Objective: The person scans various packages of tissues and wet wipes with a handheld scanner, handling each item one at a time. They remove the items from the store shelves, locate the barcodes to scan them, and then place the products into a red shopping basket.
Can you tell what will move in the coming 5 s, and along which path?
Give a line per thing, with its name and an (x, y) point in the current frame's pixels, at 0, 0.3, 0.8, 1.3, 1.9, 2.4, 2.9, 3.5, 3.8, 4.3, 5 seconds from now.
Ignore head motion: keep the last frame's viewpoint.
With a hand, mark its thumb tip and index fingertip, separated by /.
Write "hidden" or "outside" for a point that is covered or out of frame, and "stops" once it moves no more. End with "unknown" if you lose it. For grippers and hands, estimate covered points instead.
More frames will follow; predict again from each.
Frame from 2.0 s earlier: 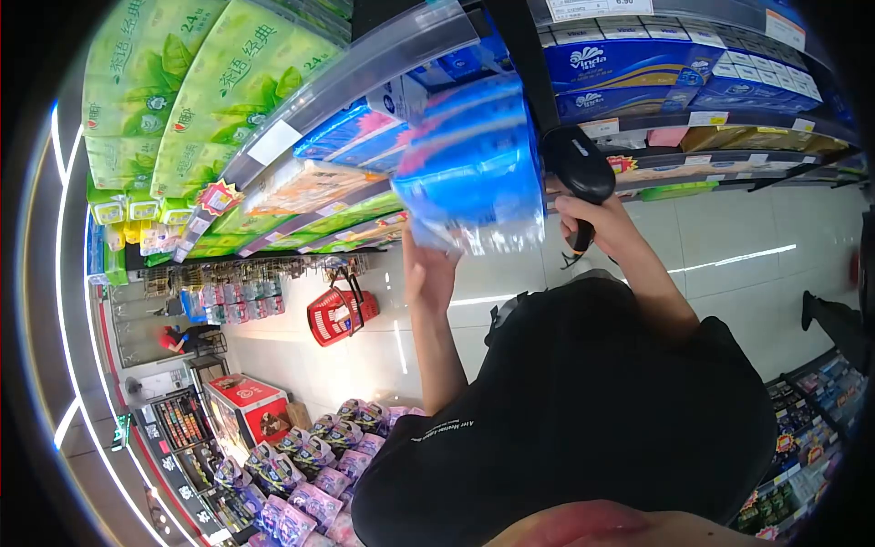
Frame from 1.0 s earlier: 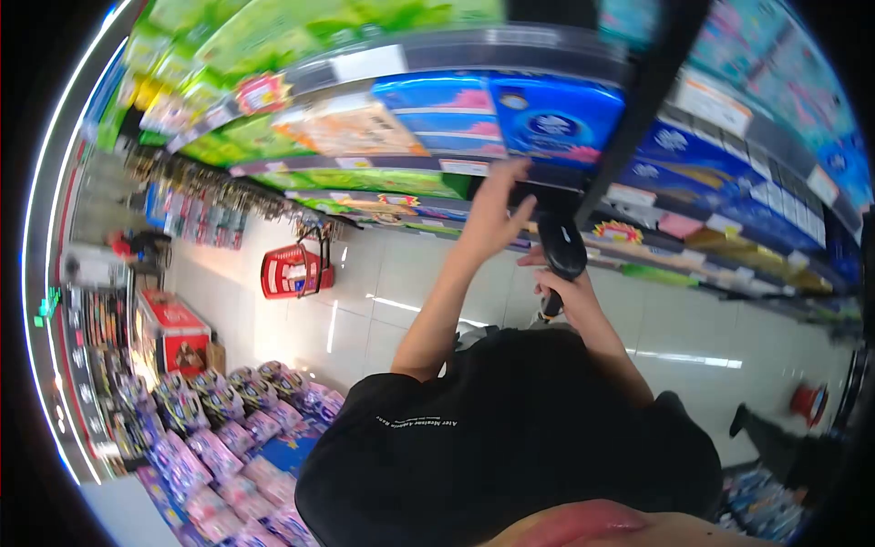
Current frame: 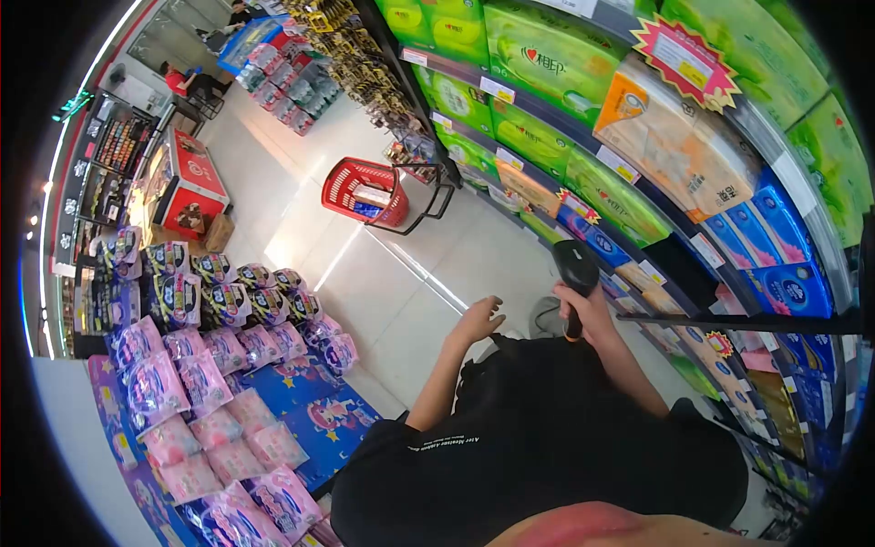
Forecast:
black handheld barcode scanner: (576, 271) (525, 223) (443, 146) (505, 155) (449, 191) (432, 161) (428, 160) (440, 170) (438, 181) (444, 157) (428, 124)
green tissue pack with white oval label: (454, 98) (454, 98) (454, 98) (454, 98) (449, 96) (448, 95) (446, 101) (435, 117) (437, 120) (406, 133) (380, 138)
left hand: (503, 317)/(499, 303) (469, 287)/(464, 277) (404, 184)/(408, 185) (440, 81)/(445, 87) (450, 77)/(450, 86) (454, 83)/(453, 93) (433, 107)/(434, 117) (414, 115)/(415, 121) (413, 123)/(415, 122) (365, 136)/(379, 136) (346, 145)/(365, 144)
right hand: (560, 289)/(562, 282) (514, 244)/(518, 242) (439, 164)/(444, 155) (487, 167)/(502, 165) (426, 198)/(441, 203) (413, 172)/(428, 173) (412, 167)/(424, 171) (419, 177)/(430, 181) (418, 187)/(426, 190) (427, 163)/(439, 155) (412, 135)/(417, 134)

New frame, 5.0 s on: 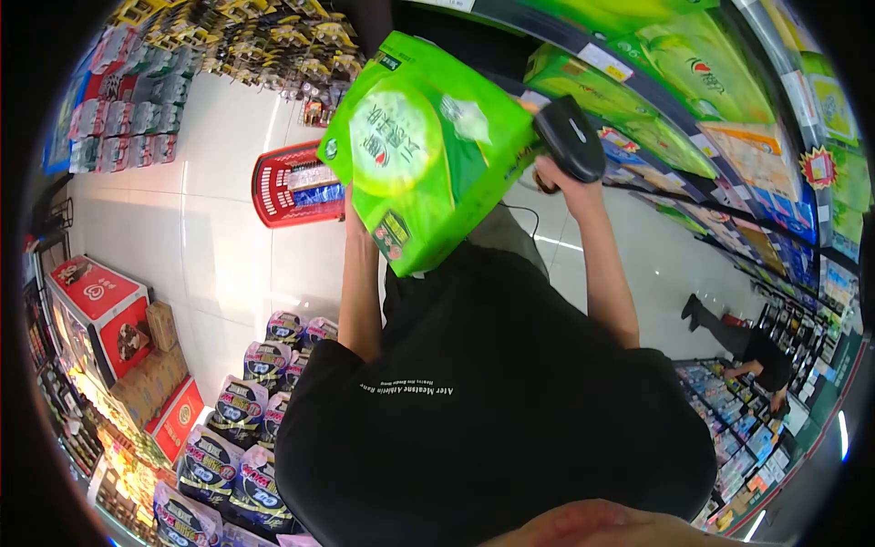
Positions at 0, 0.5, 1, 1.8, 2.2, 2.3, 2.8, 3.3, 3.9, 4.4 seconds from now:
black handheld barcode scanner: (569, 142) (613, 151) (585, 171) (554, 178) (608, 149) (594, 163) (572, 155) (559, 126) (560, 98) (572, 104)
green tissue pack with white oval label: (424, 148) (479, 130) (455, 150) (413, 212) (382, 183) (388, 165) (453, 140) (455, 106) (471, 93) (493, 100)
left hand: (355, 177)/(377, 157) (423, 210)/(408, 152) (417, 204)/(367, 139) (359, 245)/(328, 178) (272, 209)/(277, 174) (272, 206)/(280, 163) (381, 150)/(393, 141) (400, 138)/(410, 128) (433, 138)/(435, 122) (455, 136)/(456, 127)
right hand: (543, 161)/(549, 156) (591, 164)/(586, 147) (573, 204)/(571, 180) (566, 200)/(568, 177) (583, 166)/(576, 140) (582, 171)/(562, 145) (566, 158)/(555, 156) (544, 124)/(544, 125) (539, 107)/(541, 97) (559, 108)/(552, 109)

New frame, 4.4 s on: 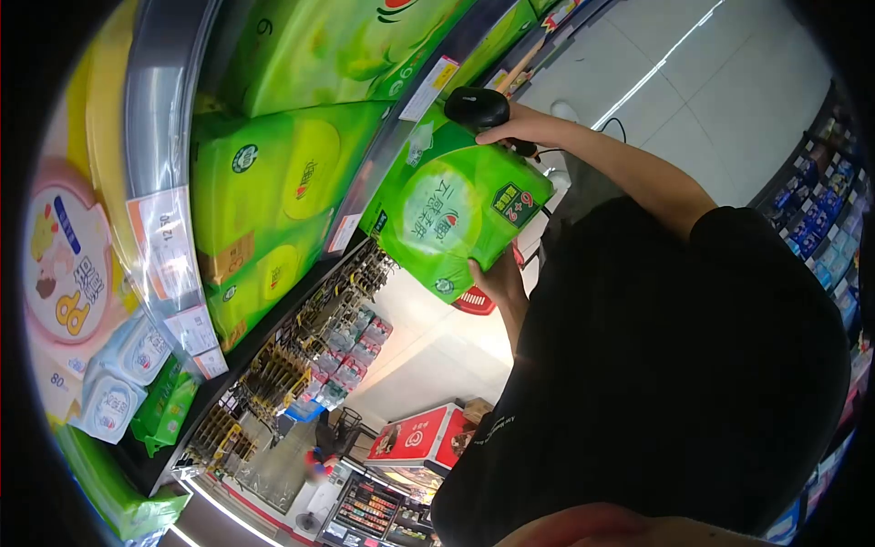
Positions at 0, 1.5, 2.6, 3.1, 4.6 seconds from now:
black handheld barcode scanner: (480, 109) (541, 136) (583, 124) (439, 154) (629, 53)
green tissue pack with white oval label: (451, 208) (411, 154) (404, 154) (398, 164) (406, 163)
left hand: (470, 260)/(470, 229) (362, 202)/(382, 202) (353, 206)/(375, 192) (339, 214)/(342, 208) (429, 54)/(442, 51)
right hand: (479, 139)/(481, 133) (532, 158)/(519, 146) (577, 153)/(567, 139) (466, 166)/(443, 144) (638, 82)/(629, 70)

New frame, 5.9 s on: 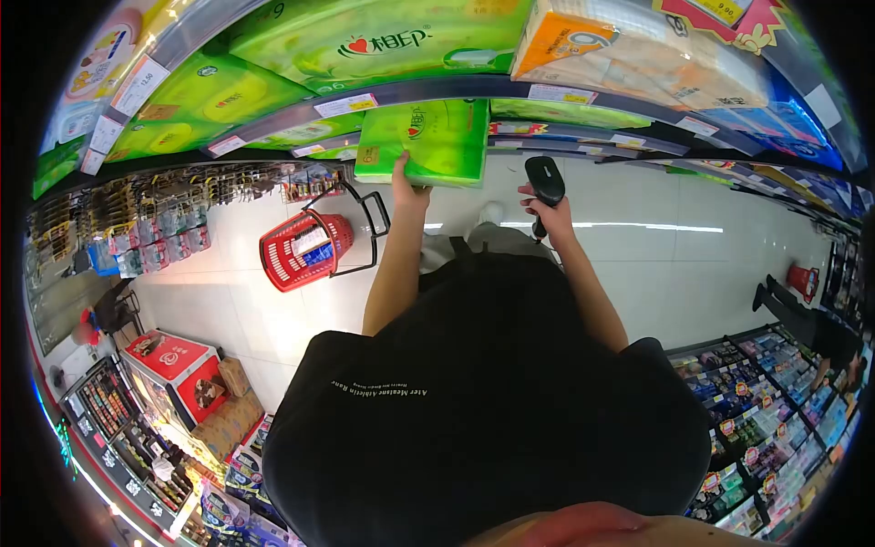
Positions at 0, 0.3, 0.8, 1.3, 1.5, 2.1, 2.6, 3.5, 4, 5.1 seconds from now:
black handheld barcode scanner: (544, 182) (537, 182) (475, 194) (444, 266) (447, 303) (394, 327) (440, 285) (511, 174) (504, 153) (538, 163)
green tissue pack with yellow oval label: (422, 139) (419, 161) (379, 235) (380, 288) (378, 288) (359, 294) (370, 270) (423, 178) (426, 161) (434, 120)
left hand: (404, 154)/(410, 150) (394, 188)/(400, 180) (336, 255)/(356, 237) (347, 302)/(365, 280) (345, 305)/(361, 285) (334, 312)/(348, 291) (359, 293)/(366, 273) (382, 207)/(391, 187) (388, 202)/(397, 184) (411, 124)/(419, 134)
right hand: (533, 203)/(527, 184) (525, 204)/(520, 183) (462, 229)/(460, 201) (441, 296)/(444, 268) (442, 327)/(450, 312) (395, 351)/(398, 334) (421, 288)/(431, 277) (479, 194)/(489, 166) (479, 171)/(483, 152) (525, 185)/(512, 155)

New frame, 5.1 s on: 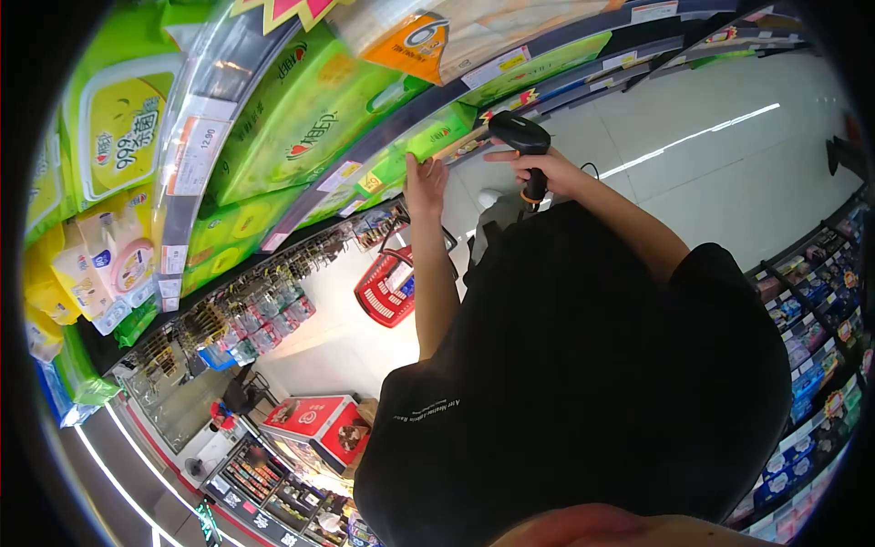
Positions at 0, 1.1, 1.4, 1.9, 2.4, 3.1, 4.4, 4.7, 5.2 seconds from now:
black handheld barcode scanner: (522, 138) (591, 138) (598, 146) (631, 98) (653, 80) (659, 101) (594, 238) (609, 259) (636, 334)
light green tissue six-pack with dark green end: (536, 71) (536, 71) (539, 70) (544, 68) (546, 97) (546, 116) (542, 255) (529, 253) (524, 250)
left hand: (404, 158)/(419, 161) (392, 143)/(400, 145) (441, 122)/(451, 128) (488, 82)/(519, 94) (522, 137)/(525, 133) (540, 154)/(539, 150) (495, 294)/(513, 273) (483, 300)/(502, 277) (494, 328)/(514, 286)
right hand: (519, 166)/(497, 143) (576, 158)/(571, 137) (578, 163)/(576, 148) (615, 113)/(611, 99) (649, 93)/(627, 76) (659, 114)/(636, 102) (588, 262)/(570, 241) (599, 284)/(577, 253) (614, 354)/(613, 344)

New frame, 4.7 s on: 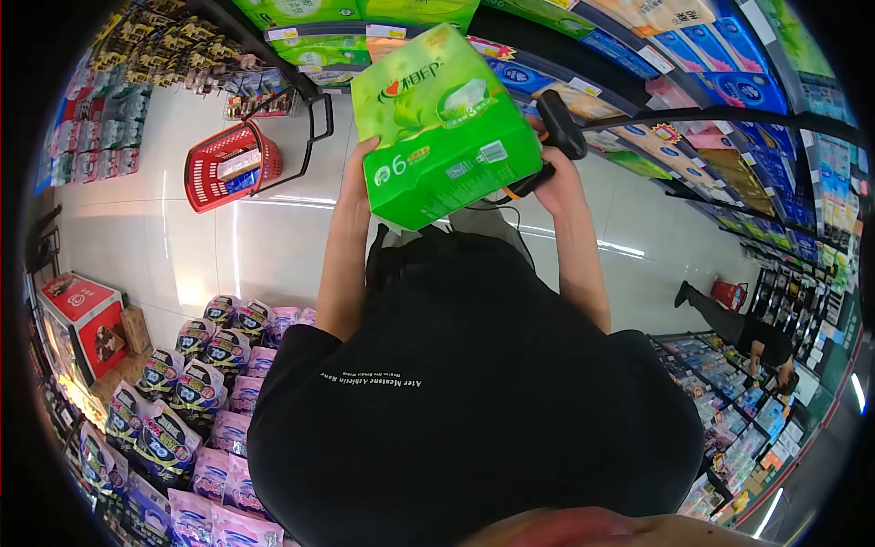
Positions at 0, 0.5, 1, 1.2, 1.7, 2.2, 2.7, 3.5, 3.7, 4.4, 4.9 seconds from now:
black handheld barcode scanner: (559, 130) (598, 165) (542, 176) (546, 174) (574, 172) (612, 178) (627, 113) (617, 77) (616, 76) (560, 130) (500, 187)
light green tissue six-pack with dark green end: (443, 129) (444, 121) (416, 83) (420, 93) (435, 97) (560, 88) (552, 71) (556, 40) (554, 38) (543, 32) (543, 32)
left hand: (372, 138)/(401, 134) (379, 155)/(420, 135) (381, 157)/(417, 120) (390, 164)/(423, 126) (418, 152)/(430, 128) (506, 91)/(484, 59) (500, 59)/(486, 58) (521, 13)/(492, 10) (519, 17)/(487, 9) (393, 144)/(385, 143) (325, 132)/(314, 135)
right hand: (538, 147)/(524, 118) (561, 187)/(561, 179) (510, 210)/(505, 205) (512, 205)/(509, 200) (551, 170)/(543, 165) (593, 167)/(587, 159) (614, 108)/(607, 106) (614, 53)/(607, 59) (613, 53)/(608, 60) (559, 149)/(557, 148) (489, 197)/(495, 204)

